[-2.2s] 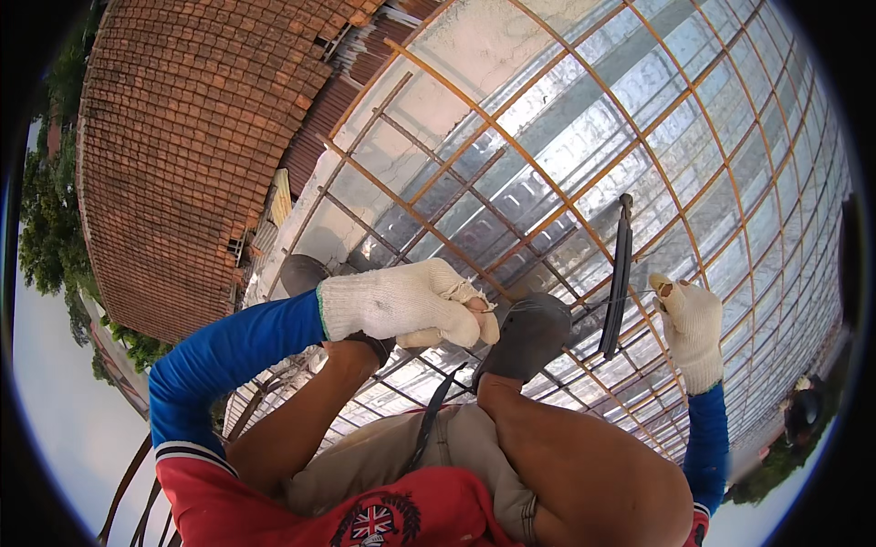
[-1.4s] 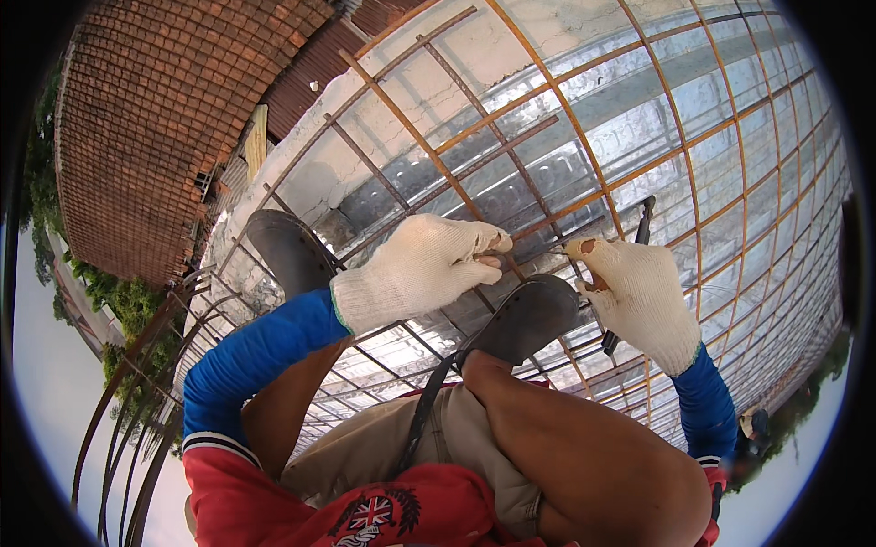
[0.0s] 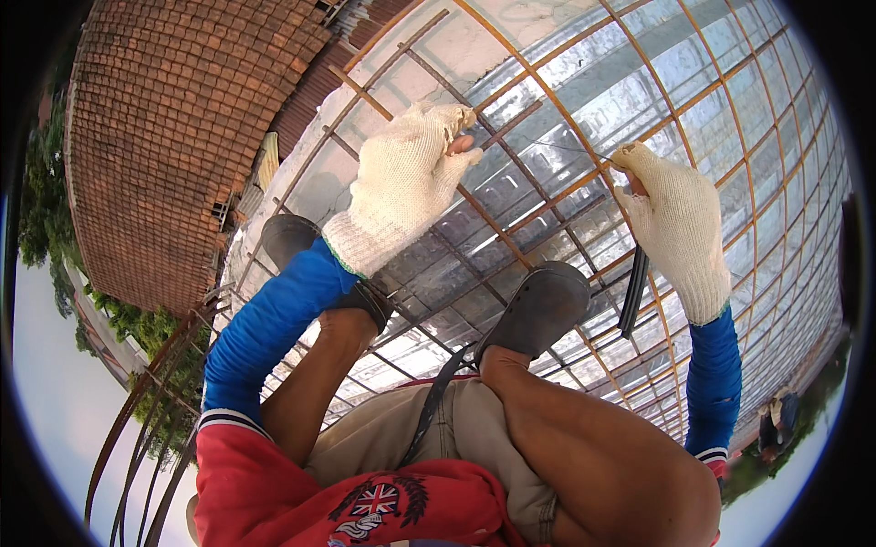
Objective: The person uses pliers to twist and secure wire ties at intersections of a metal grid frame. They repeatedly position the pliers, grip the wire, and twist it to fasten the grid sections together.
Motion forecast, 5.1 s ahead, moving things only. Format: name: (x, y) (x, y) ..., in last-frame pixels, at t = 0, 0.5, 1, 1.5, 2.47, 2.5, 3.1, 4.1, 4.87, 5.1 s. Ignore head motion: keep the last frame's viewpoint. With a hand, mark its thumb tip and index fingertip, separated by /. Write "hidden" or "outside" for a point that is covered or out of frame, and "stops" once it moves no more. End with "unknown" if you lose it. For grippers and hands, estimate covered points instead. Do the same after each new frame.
thin metal tie wire: (550, 145) (522, 102) (505, 124) (491, 120) (515, 122) (514, 117) (505, 94) (493, 118) (497, 121) (498, 126)
left hand: (471, 160)/(464, 124) (447, 126)/(434, 115) (469, 152)/(458, 125) (411, 124)/(411, 105) (467, 140)/(440, 146) (463, 141)/(439, 144) (445, 106)/(447, 89) (444, 117)/(441, 102) (463, 108)/(448, 104) (468, 106)/(464, 102)
right hand: (621, 196)/(617, 162) (583, 125)/(583, 100) (542, 158)/(538, 127) (553, 147)/(552, 121) (553, 148)/(560, 126) (552, 148)/(559, 127) (541, 132)/(550, 117) (515, 130)/(527, 120) (508, 145)/(529, 127) (508, 149)/(527, 134)

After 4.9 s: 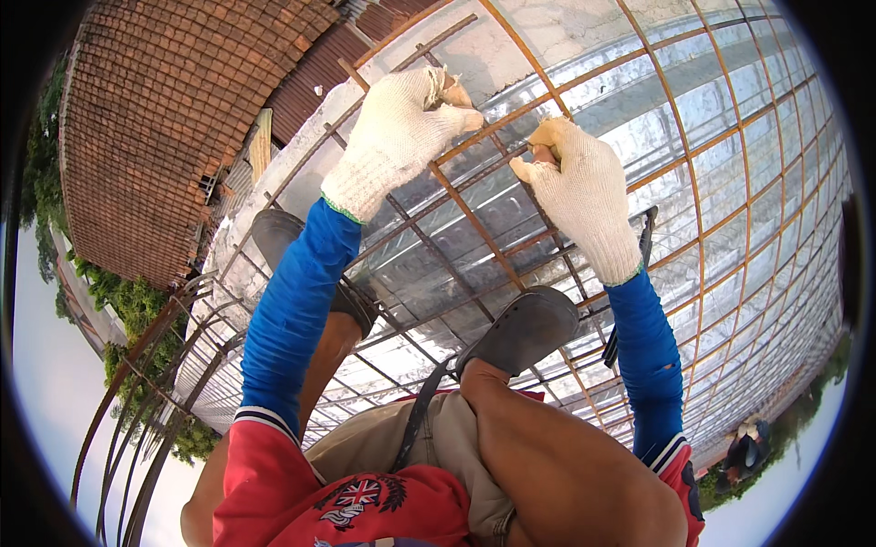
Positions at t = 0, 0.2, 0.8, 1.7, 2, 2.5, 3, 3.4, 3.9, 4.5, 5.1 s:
thin metal tie wire: (509, 139) (509, 145) (496, 147) (509, 138) (502, 135) (451, 93) (467, 71) (468, 71) (500, 128) (480, 104) (485, 102)
left hand: (476, 121)/(460, 114) (482, 120)/(477, 114) (488, 136)/(475, 118) (492, 137)/(481, 130) (496, 147)/(489, 127) (501, 126)/(486, 122) (497, 113)/(481, 125) (492, 112)/(481, 117) (514, 97)/(501, 89) (551, 63)/(564, 34) (495, 21)/(508, 19)
right hand: (516, 165)/(540, 149) (517, 170)/(537, 155) (499, 176)/(517, 155) (516, 149)/(534, 132) (505, 151)/(521, 130) (452, 117)/(428, 92) (511, 140)/(510, 111) (504, 133)/(504, 109) (482, 159)/(493, 141) (508, 148)/(495, 139) (507, 138)/(500, 126)

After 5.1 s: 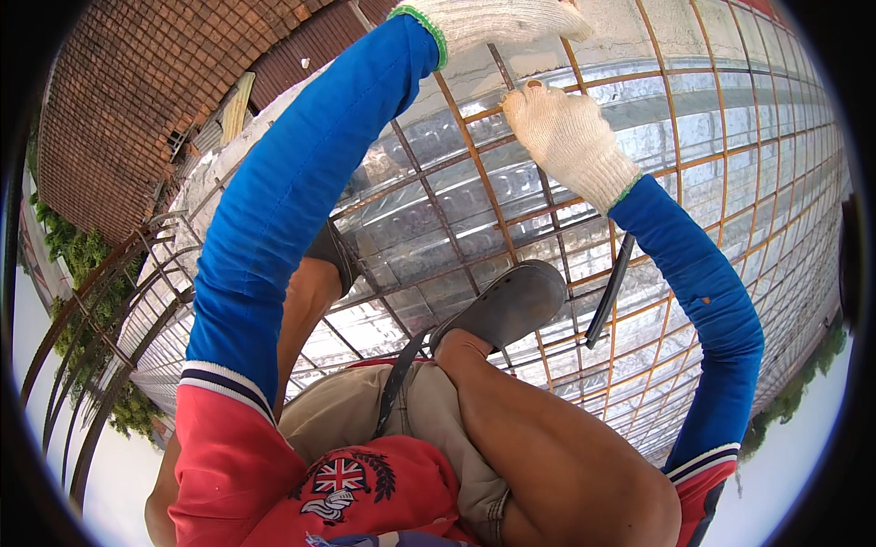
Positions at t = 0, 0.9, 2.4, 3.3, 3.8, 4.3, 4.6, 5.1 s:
black-handled pliers: (617, 273) (620, 266) (584, 185) (596, 181) (617, 179) (631, 167) (612, 174) (607, 175)
thin metal tie wire: (527, 79) (580, 216) (538, 146) (526, 126) (562, 157) (594, 188) (612, 207) (597, 216)
left hand: (569, 14)/(575, 17) (609, 272)/(593, 263) (589, 178)/(586, 167) (561, 139)/(561, 149) (589, 121)/(596, 149) (621, 141)/(627, 176) (646, 253)/(647, 273) (672, 310)/(660, 317)
right hand: (530, 119)/(526, 107) (591, 293)/(614, 285) (614, 237)/(619, 234) (602, 263)/(603, 234) (628, 258)/(625, 221) (658, 227)/(666, 194) (647, 234)/(656, 242) (638, 215)/(653, 249)

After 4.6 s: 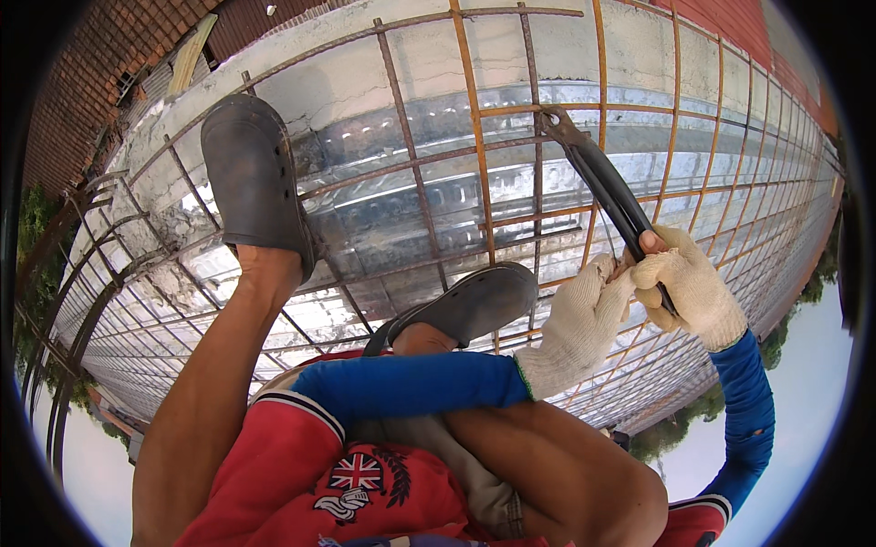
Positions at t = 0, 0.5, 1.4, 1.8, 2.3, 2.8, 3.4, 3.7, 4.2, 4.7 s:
black-handled pliers: (609, 194) (604, 194) (607, 193) (615, 191) (599, 197) (602, 195) (603, 203) (607, 211) (593, 201) (592, 197)
thin metal tie wire: (602, 226) (584, 229) hidden hidden hidden (656, 321) (643, 317) hidden hidden hidden
left hand: (627, 274)/(622, 291) (642, 328)/(626, 329) (610, 216)/(608, 208) (610, 132)/(602, 151) (591, 128)/(595, 152) (609, 130)/(598, 151) (600, 130)/(598, 153) (595, 129)/(592, 151) (595, 130)/(587, 162) (601, 139)/(590, 161)
right hand: (636, 261)/(640, 267) (628, 240)/(635, 273) (628, 260)/(626, 269) (631, 249)/(646, 219) (602, 267)/(606, 262) (608, 278)/(608, 265) (629, 273)/(629, 267) (738, 349)/(741, 347) (592, 260)/(606, 252) (591, 264)/(591, 270)

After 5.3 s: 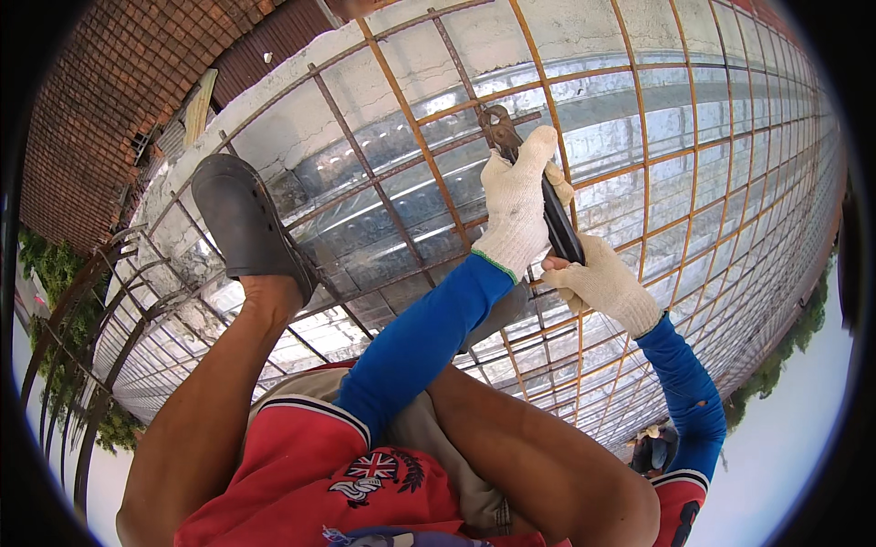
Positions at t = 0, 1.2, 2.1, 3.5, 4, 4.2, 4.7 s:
black-handled pliers: (546, 194) (561, 173) (540, 191) (553, 199) (549, 182) (539, 191) (548, 200)
left hand: (548, 128)/(538, 148) (545, 105)/(544, 135) (535, 118)/(531, 139) (522, 102)/(537, 136) (530, 106)/(539, 140) (536, 121)/(544, 150) (542, 120)/(541, 143)
right hand: (558, 277)/(563, 266) (575, 241)/(590, 221) (548, 249)/(558, 234) (685, 399)/(701, 393) (553, 235)/(566, 231) (545, 255)/(552, 260) (541, 250)/(556, 241)

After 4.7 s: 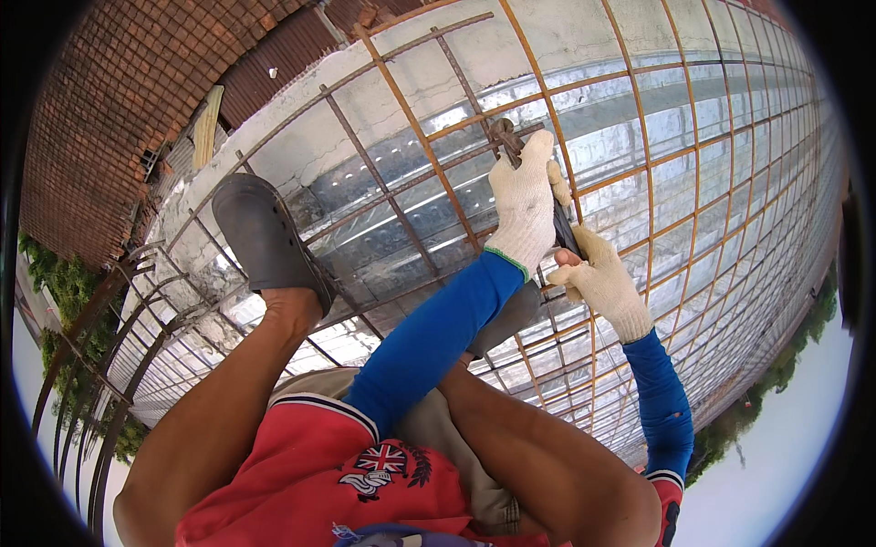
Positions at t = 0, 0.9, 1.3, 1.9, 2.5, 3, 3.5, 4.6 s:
black-handled pliers: (554, 208) (600, 235) (614, 225) stops
thin metal tie wire: hidden (619, 275) (669, 290) (565, 273) (498, 231) (457, 179) (457, 174) (451, 193)
left hand: (545, 132)/(545, 154) (625, 194)/(604, 203) (644, 248)/(614, 256) (513, 167)/(538, 193) (463, 173)/(473, 196) (407, 165)/(396, 144) (403, 169)/(389, 159) (435, 199)/(436, 179)
right hand: (549, 256)/(564, 247) (625, 316)/(633, 290) (673, 361)/(693, 335) (588, 339)/(599, 315) (528, 283)/(526, 245) (503, 229)/(499, 197) (482, 214)/(494, 189) (450, 233)/(456, 216)

